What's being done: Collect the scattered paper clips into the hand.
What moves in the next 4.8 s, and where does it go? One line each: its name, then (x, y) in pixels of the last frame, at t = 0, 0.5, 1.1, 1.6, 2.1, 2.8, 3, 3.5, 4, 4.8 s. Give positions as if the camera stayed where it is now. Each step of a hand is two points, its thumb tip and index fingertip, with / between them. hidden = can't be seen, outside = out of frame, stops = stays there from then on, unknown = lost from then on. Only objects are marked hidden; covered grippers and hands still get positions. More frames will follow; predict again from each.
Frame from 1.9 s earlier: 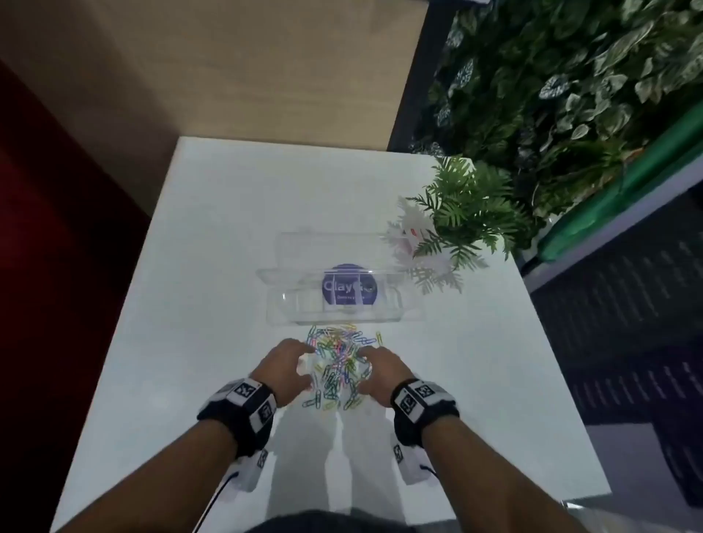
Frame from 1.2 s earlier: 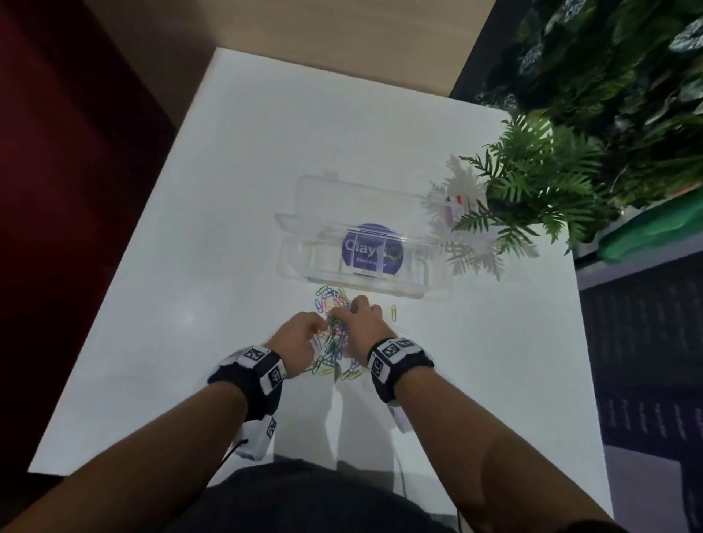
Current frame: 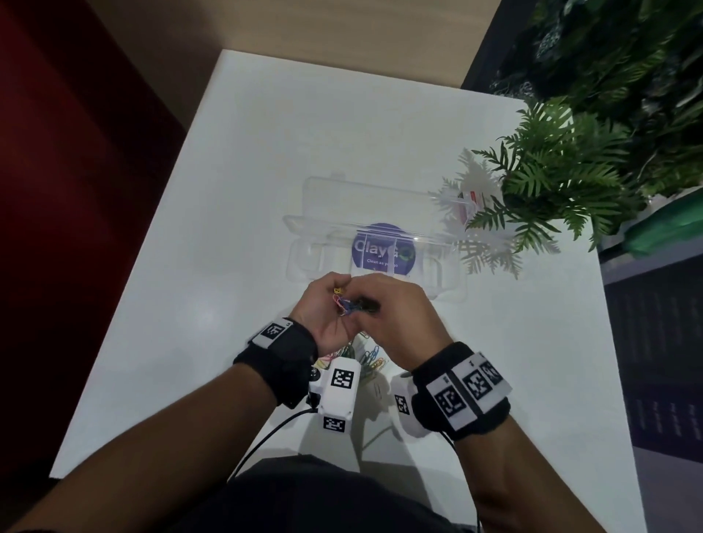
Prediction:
bunch of colored paper clips: (345, 303) (343, 306) (314, 306) (275, 313) (300, 304) (295, 306) (302, 305) (312, 301) (303, 296) (327, 294)
red paper clip: hidden hidden (341, 307) (301, 263) stops
left hand: (352, 278)/(379, 284) (344, 281)/(376, 283) (312, 283)/(343, 283) (273, 288)/(303, 287) (297, 281)/(326, 277) (292, 279)/(322, 277) (297, 274)/(330, 282) (307, 274)/(337, 281) (313, 271)/(347, 268) (331, 270)/(354, 277)
right hand: (358, 315)/(340, 296) (362, 320)/(360, 308) (345, 311)/(342, 309) (332, 251)/(327, 243) (332, 288)/(338, 282) (347, 250)/(345, 246) (306, 281)/(303, 273) (326, 283)/(327, 284) (313, 306)/(308, 314) (354, 271)/(367, 267)

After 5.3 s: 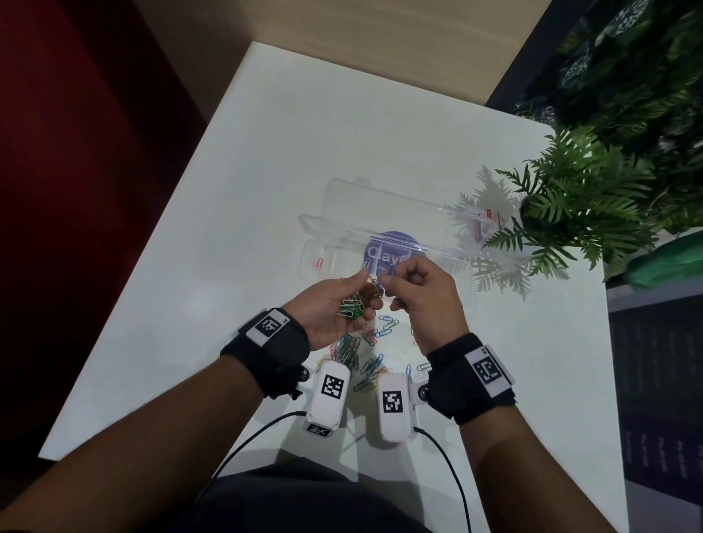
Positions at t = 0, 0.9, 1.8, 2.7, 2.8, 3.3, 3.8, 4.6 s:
bunch of colored paper clips: (351, 306) (339, 306) (344, 307) (334, 300) (333, 298) (339, 302) (345, 316) (336, 322)
yellow paper clip: hidden hidden hidden hidden hidden hidden (346, 295) (425, 270)
left hand: (369, 271)/(378, 291) (356, 283)/(360, 297) (365, 287)/(369, 293) (342, 282)/(354, 286) (341, 279)/(353, 286) (329, 257)/(365, 291) (329, 250)/(371, 312) (323, 260)/(369, 318)
right hand: (383, 281)/(396, 282) (388, 268)/(392, 270) (380, 298)/(379, 290) (410, 274)/(405, 272) (405, 263)/(402, 264) (359, 298)/(364, 297) (354, 289)/(340, 278) (419, 270)/(423, 282)

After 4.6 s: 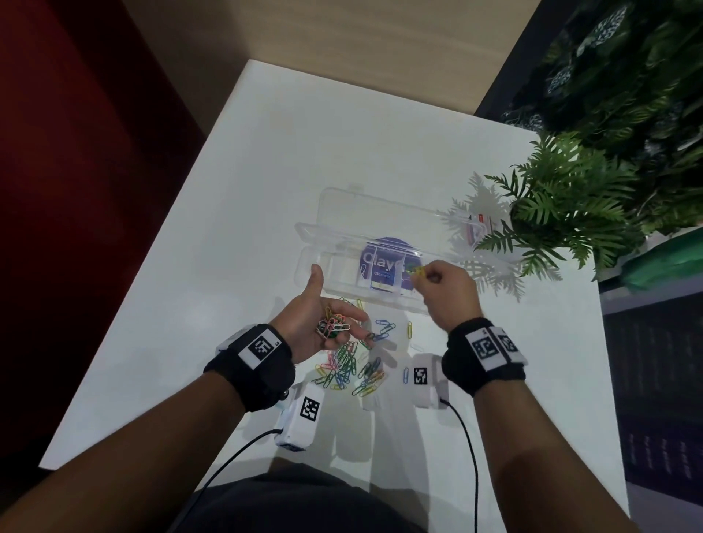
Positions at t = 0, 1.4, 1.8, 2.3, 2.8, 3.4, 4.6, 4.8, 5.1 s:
bunch of colored paper clips: (332, 325) (340, 323) (344, 312) (342, 315) (334, 314) (332, 316) (318, 314) (311, 313) (308, 310)
yellow paper clip: (417, 273) (407, 275) (408, 284) stops
left hand: (318, 265)/(364, 320) (323, 260)/(370, 318) (323, 257)/(372, 297) (335, 269)/(375, 302) (322, 268)/(364, 300) (304, 257)/(370, 298) (289, 261)/(344, 300) (281, 263)/(335, 298) (277, 261)/(331, 294)
right hand: (412, 273)/(416, 284) (404, 271)/(409, 278) (415, 265)/(416, 268) (367, 311)/(368, 316) (370, 315)/(357, 318) (348, 306)/(338, 308) (369, 276)/(367, 272) (372, 265)/(367, 266) (375, 266)/(367, 266)

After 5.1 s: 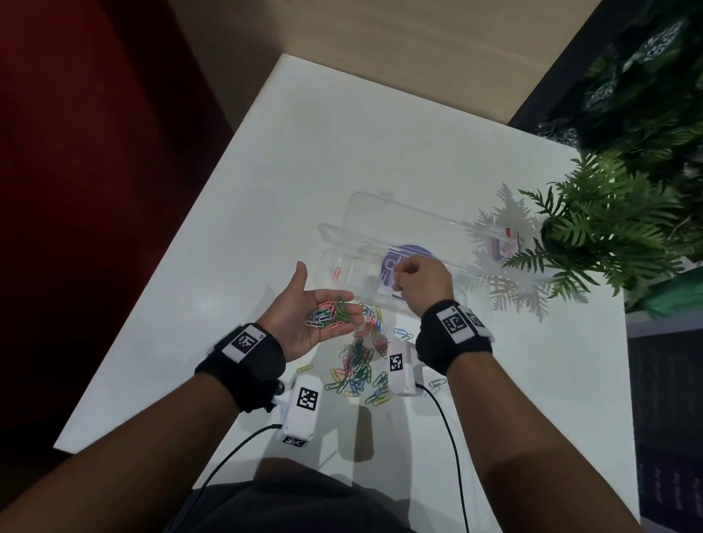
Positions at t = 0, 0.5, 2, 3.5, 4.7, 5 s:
bunch of colored paper clips: (330, 315) (344, 318) (350, 324) (334, 293) (322, 294) (319, 294)
left hand: (303, 263)/(354, 301) (325, 261)/(385, 298) (330, 267)/(386, 306) (340, 272)/(349, 282) (335, 278)/(347, 280) (322, 273)/(335, 282)
right hand: (400, 275)/(392, 275) (357, 329)/(348, 322) (361, 309)/(358, 315) (400, 266)/(385, 264) (401, 273)/(393, 279) (359, 262)/(361, 262)

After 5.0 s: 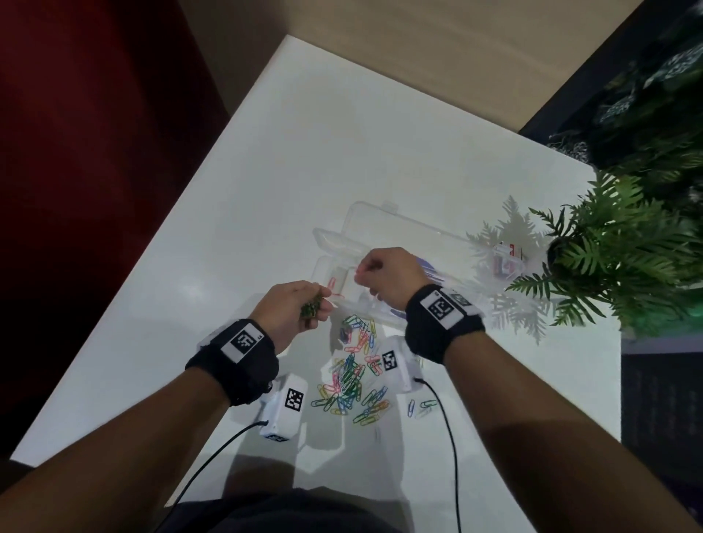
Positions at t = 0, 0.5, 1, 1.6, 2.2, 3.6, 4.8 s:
bunch of colored paper clips: (312, 308) (334, 320) (352, 357) (354, 363) (366, 355) (387, 340) (381, 335)
green paper clip: hidden hidden hidden hidden (394, 373) (483, 339) (483, 339)
left hand: (316, 285)/(330, 296) (316, 269)/(365, 303) (342, 301)/(391, 339) (347, 306)/(393, 348) (361, 301)/(397, 336) (389, 304)/(421, 329) (377, 300)/(407, 319)
right hand: (357, 277)/(358, 276) (357, 320)/(355, 313) (374, 364)/(362, 373) (376, 365)/(373, 369) (387, 364)/(380, 358) (407, 345)/(401, 346) (418, 321)/(415, 323)

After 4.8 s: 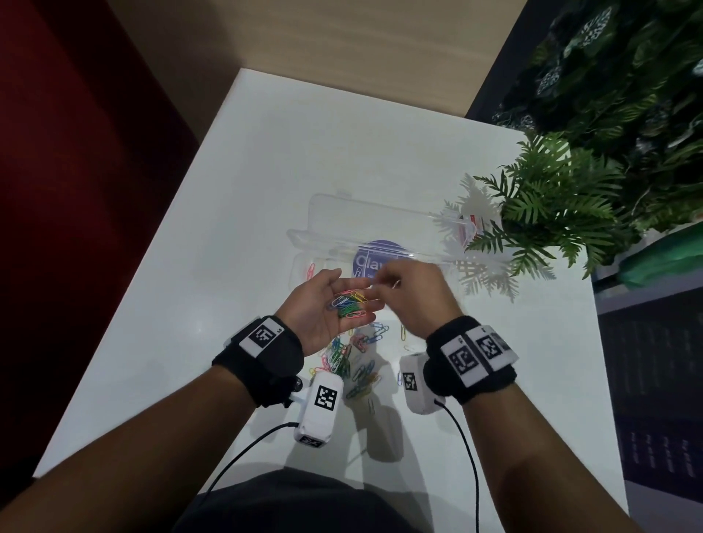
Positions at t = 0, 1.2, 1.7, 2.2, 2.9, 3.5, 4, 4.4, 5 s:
bunch of colored paper clips: (349, 303) (343, 311) (335, 313) (340, 308) (341, 308) (340, 309) (340, 310) (347, 298) (359, 305)
dark paper clip: hidden (369, 311) (425, 271) (417, 284) (406, 300) (408, 302) (415, 304) (445, 290) hidden
left hand: (340, 272)/(371, 287) (338, 280)/(372, 295) (335, 284)/(359, 295) (342, 296)/(355, 284) (340, 296)/(355, 285) (339, 296)/(354, 288) (338, 300)/(352, 292) (357, 278)/(368, 283) (349, 266)/(392, 285)
right hand: (379, 284)/(377, 287) (362, 313)/(351, 303) (417, 276)/(419, 272) (433, 295)/(405, 287) (434, 297)/(406, 291) (433, 293)/(413, 304) (416, 302)/(416, 305) (457, 289)/(452, 295) (379, 307)/(364, 298)

